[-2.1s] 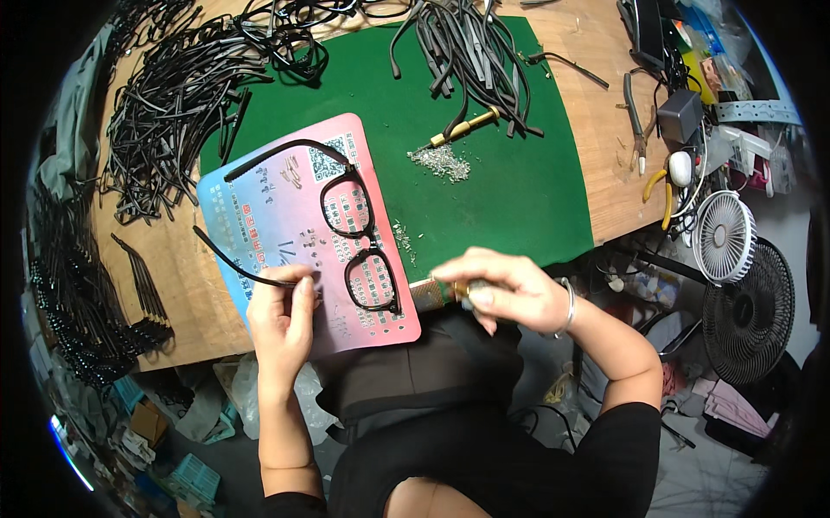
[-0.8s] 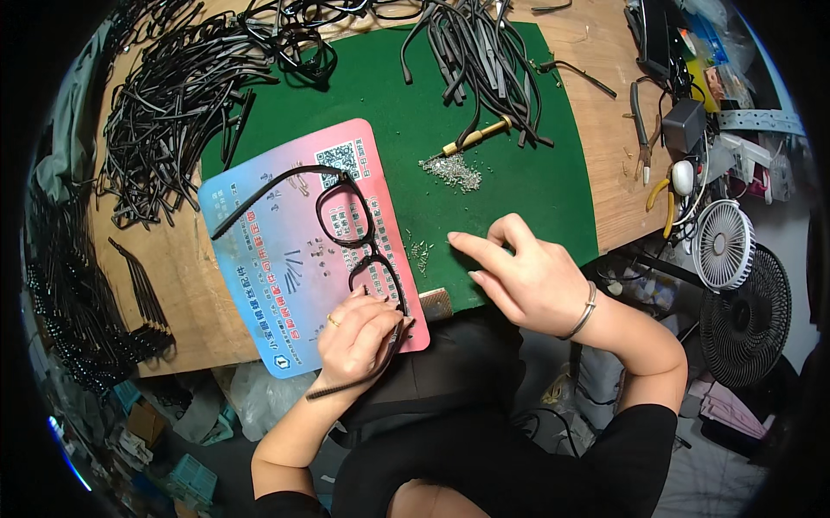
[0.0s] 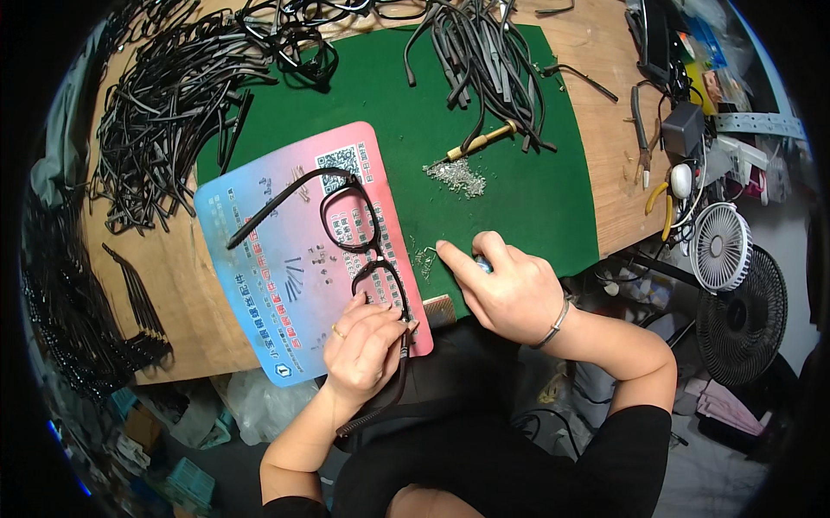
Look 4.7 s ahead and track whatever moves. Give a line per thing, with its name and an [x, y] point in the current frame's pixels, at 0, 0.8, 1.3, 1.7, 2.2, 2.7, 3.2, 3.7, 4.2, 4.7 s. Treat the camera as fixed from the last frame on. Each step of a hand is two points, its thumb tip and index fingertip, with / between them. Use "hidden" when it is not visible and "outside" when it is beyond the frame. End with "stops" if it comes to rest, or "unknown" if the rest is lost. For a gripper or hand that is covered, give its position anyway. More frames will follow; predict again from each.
black eyeglass frame: [371, 255] [373, 255] [376, 254] [375, 253] [378, 253] [236, 327] [224, 340] stops
black temple arm: [393, 399] [368, 406] [370, 401] [376, 401] [381, 401] [199, 261] [188, 265] [179, 269] [171, 272] [171, 272]
brass-tipped screwdriver with green grip: [482, 264] [458, 306] [459, 306] [440, 317] [435, 317] [478, 276] [473, 271] [532, 203] [568, 81] [609, 92]
black temple arm: hidden hidden hidden hidden hidden hidden hidden [222, 249] [366, 371] [373, 307]
left hand: [403, 324]/[401, 323] [396, 326]/[394, 326] [397, 326]/[396, 325] [403, 325]/[394, 329] [406, 323]/[392, 332] [306, 353]/[299, 350] [239, 115]/[229, 108] [216, 252]/[211, 226] [368, 313]/[366, 285] [377, 310]/[377, 278]
right hand: [472, 281]/[446, 248] [453, 332]/[427, 320] [455, 327]/[420, 319] [446, 322]/[423, 306] [451, 325]/[431, 303] [468, 291]/[456, 264] [464, 286]/[455, 262] [525, 203]/[527, 196] [543, 83]/[555, 88] [576, 90]/[583, 102]

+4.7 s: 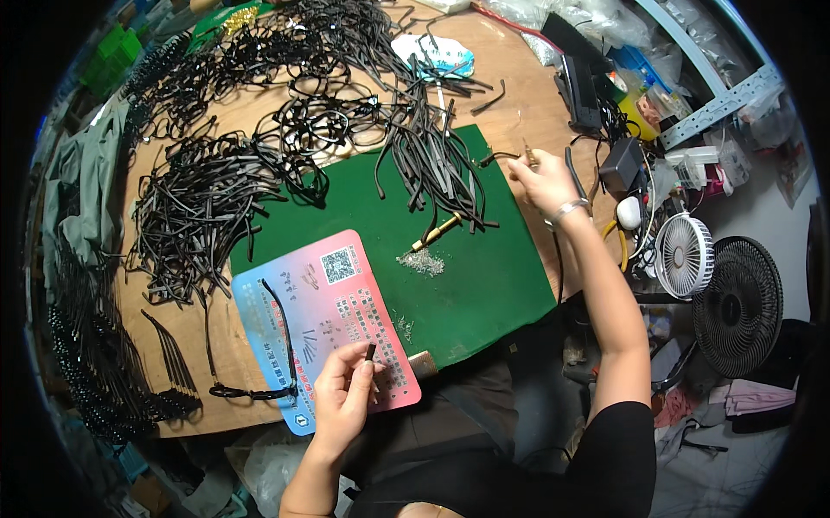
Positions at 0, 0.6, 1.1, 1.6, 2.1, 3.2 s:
brass-tipped screwdriver with green grip: [533, 162] [445, 327] [446, 358] [454, 337] [467, 299] [420, 361]
black temple arm: [367, 363] [417, 373] [431, 391] [404, 385] [393, 359] [385, 366]
left hand: [369, 364]/[368, 342] [417, 379]/[421, 362] [429, 397]/[440, 383] [400, 389]/[408, 365] [388, 363]/[391, 341] [385, 364]/[388, 345]
right hand: [506, 170]/[516, 177] [422, 352]/[425, 339] [437, 395]/[429, 375] [434, 370]/[434, 316] [468, 315]/[457, 285] [430, 372]/[409, 354]

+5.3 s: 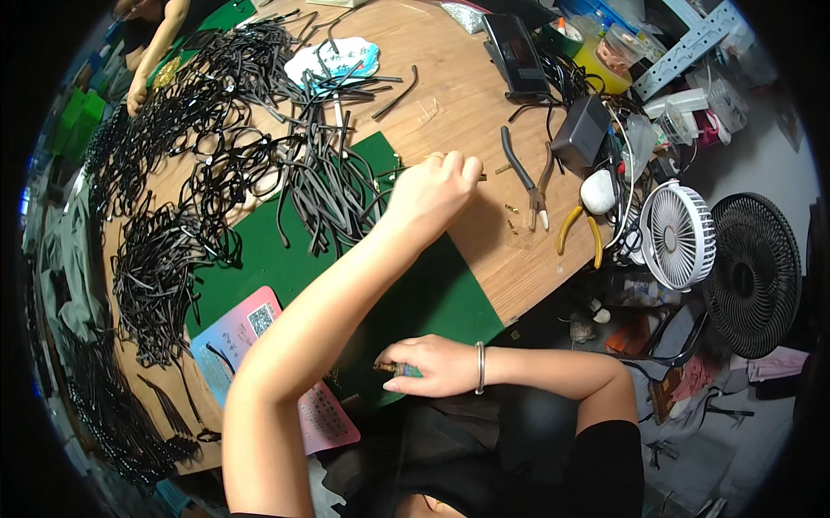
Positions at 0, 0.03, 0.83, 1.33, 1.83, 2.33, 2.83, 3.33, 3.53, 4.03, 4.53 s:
brass-tipped screwdriver with green grip: [403, 369] [408, 366] [414, 293] [363, 370] [367, 380] [394, 371] [404, 337] [399, 333] [366, 387] [350, 398] [362, 409]
black temple arm: hidden hidden [320, 404] [338, 417] [345, 422] [337, 416] [338, 401] [323, 400] [317, 399] hidden hidden
black temple arm: [477, 177] [479, 171] [322, 395] [341, 408] [351, 412] [346, 400] [340, 386] [324, 391] stops
left hand: [456, 177]/[456, 168] [452, 177]/[452, 167] [323, 400]/[332, 387] [349, 415]/[353, 395] [354, 420]/[359, 401] [340, 416]/[343, 392] [341, 398]/[343, 373] [323, 397]/[331, 379] [324, 397]/[330, 378] [330, 399]/[324, 375] [329, 398]/[323, 373]
right hand: [395, 385]/[386, 365] [397, 385]/[387, 365] [401, 307]/[396, 295] [347, 397]/[350, 393] [349, 412]/[358, 399] [377, 391]/[377, 354] [401, 353]/[372, 325] [397, 347]/[370, 326] [371, 397]/[353, 380] [344, 402]/[334, 389] [333, 392]/[336, 393]

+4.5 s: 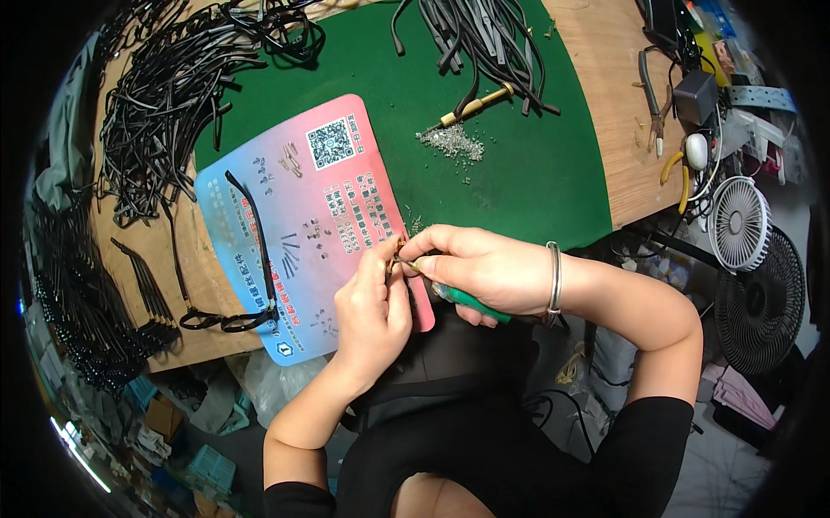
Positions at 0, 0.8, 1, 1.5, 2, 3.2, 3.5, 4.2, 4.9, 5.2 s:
brass-tipped screwdriver with green grip: [449, 291] [485, 225] [471, 213] [479, 249] [485, 285] [487, 262] [471, 219] [466, 218] [447, 239] [439, 248]
black temple arm: hidden hidden [376, 351] [346, 356] [290, 255] [328, 304] [342, 328] [347, 314] [310, 272] [317, 258]
black temple arm: [394, 260] [375, 239] [410, 349] [425, 328] [375, 322] [414, 323] [414, 330] [417, 331] [405, 332] [410, 328]
black eyeglass frame: hidden hidden hidden hidden [430, 285] [402, 327] [399, 328] stops
left hand: [392, 273]/[395, 235] [381, 253]/[406, 228] [377, 253]/[385, 223] [380, 288]/[377, 277] [342, 257]/[337, 250] [355, 279]/[376, 245] [371, 277]/[378, 257] [369, 276]/[386, 251] [367, 266]/[381, 247] [367, 268]/[379, 248]
right hand: [419, 262]/[407, 266] [473, 241]/[467, 207] [444, 231]/[454, 204] outside [458, 308]/[450, 297] [470, 287]/[463, 237] [459, 242]/[432, 209] [457, 243]/[419, 199] [438, 287]/[405, 261] [438, 272]/[404, 248]

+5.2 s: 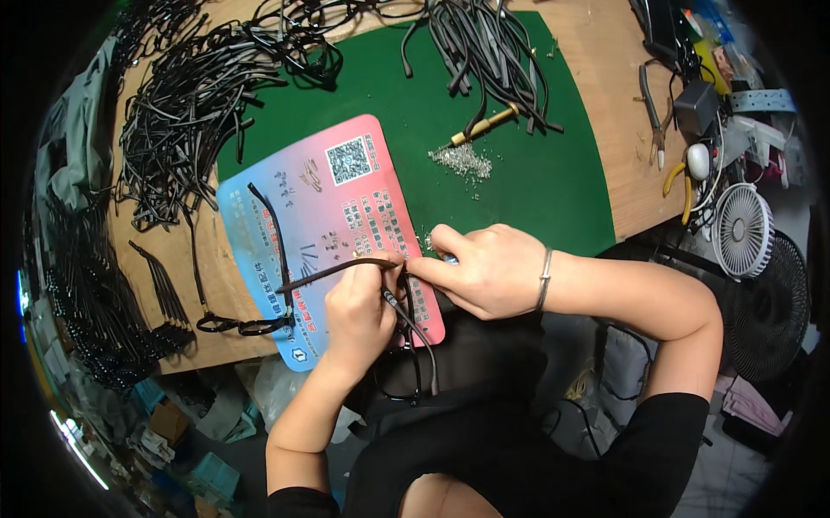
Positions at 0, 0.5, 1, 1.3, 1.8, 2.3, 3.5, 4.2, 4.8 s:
brass-tipped screwdriver with green grip: [450, 260] [471, 256] [475, 242] [477, 235] [472, 248] [496, 246] [483, 248] [467, 299] [449, 302]
black temple arm: [335, 268] [321, 294] [305, 210] [321, 205] [287, 177] [272, 169] [301, 169] [287, 161] [288, 160]
black temple arm: [421, 337] [421, 325] [327, 372] [423, 378] [372, 407] [361, 398] [400, 392] [376, 387] [382, 392]
black eyeglass frame: [407, 339] [400, 323] [380, 270] [389, 277] [381, 253] [391, 249] stops
left hand: [382, 279]/[393, 259] [381, 255]/[380, 246] [367, 276]/[362, 225] [416, 358]/[421, 351] [413, 327]/[409, 325] [408, 326]/[405, 324] [412, 317]/[408, 316] [408, 316]/[404, 315] [408, 316]/[400, 319]
right hand: [450, 283]/[417, 260] [461, 286]/[438, 249] [480, 265]/[458, 235] [472, 255]/[444, 224] [474, 264]/[437, 236] [480, 266]/[460, 238] [471, 277]/[439, 247] [461, 325]/[430, 311] [454, 311]/[428, 293]

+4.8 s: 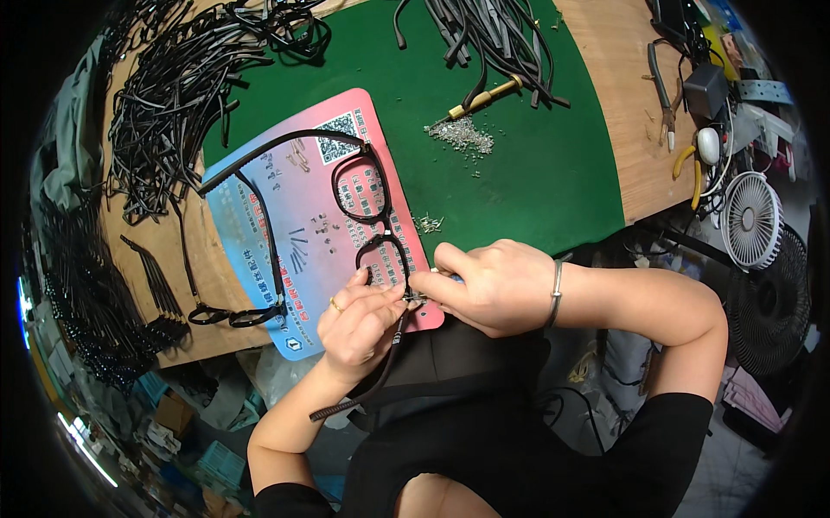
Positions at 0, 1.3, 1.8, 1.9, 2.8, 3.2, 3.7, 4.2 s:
brass-tipped screwdriver with green grip: [447, 287] [476, 248] [483, 245] [470, 242] [636, 120] [578, 241] [493, 250] [482, 269]
black temple arm: [272, 142] [274, 221] stops
black temple arm: [379, 383] [186, 263] hidden hidden hidden [191, 265] stops
black eyeglass frame: [381, 228] [256, 323] [239, 330] stops
black temple arm: hidden hidden hidden hidden [295, 278] [383, 294] [444, 296] [438, 319]
left hand: [405, 302]/[397, 306] [310, 301]/[271, 277] [185, 117]/[188, 106] [159, 117]/[162, 102] [258, 258]/[249, 199] [373, 289]/[382, 253] [438, 312]/[452, 280] [445, 321]/[464, 291]
right hand: [453, 297]/[426, 278] [474, 264]/[456, 232] [478, 261]/[464, 231] [467, 259]/[458, 230] [638, 129]/[643, 127] [566, 264]/[552, 250] [462, 282]/[466, 274] [451, 320]/[458, 265]

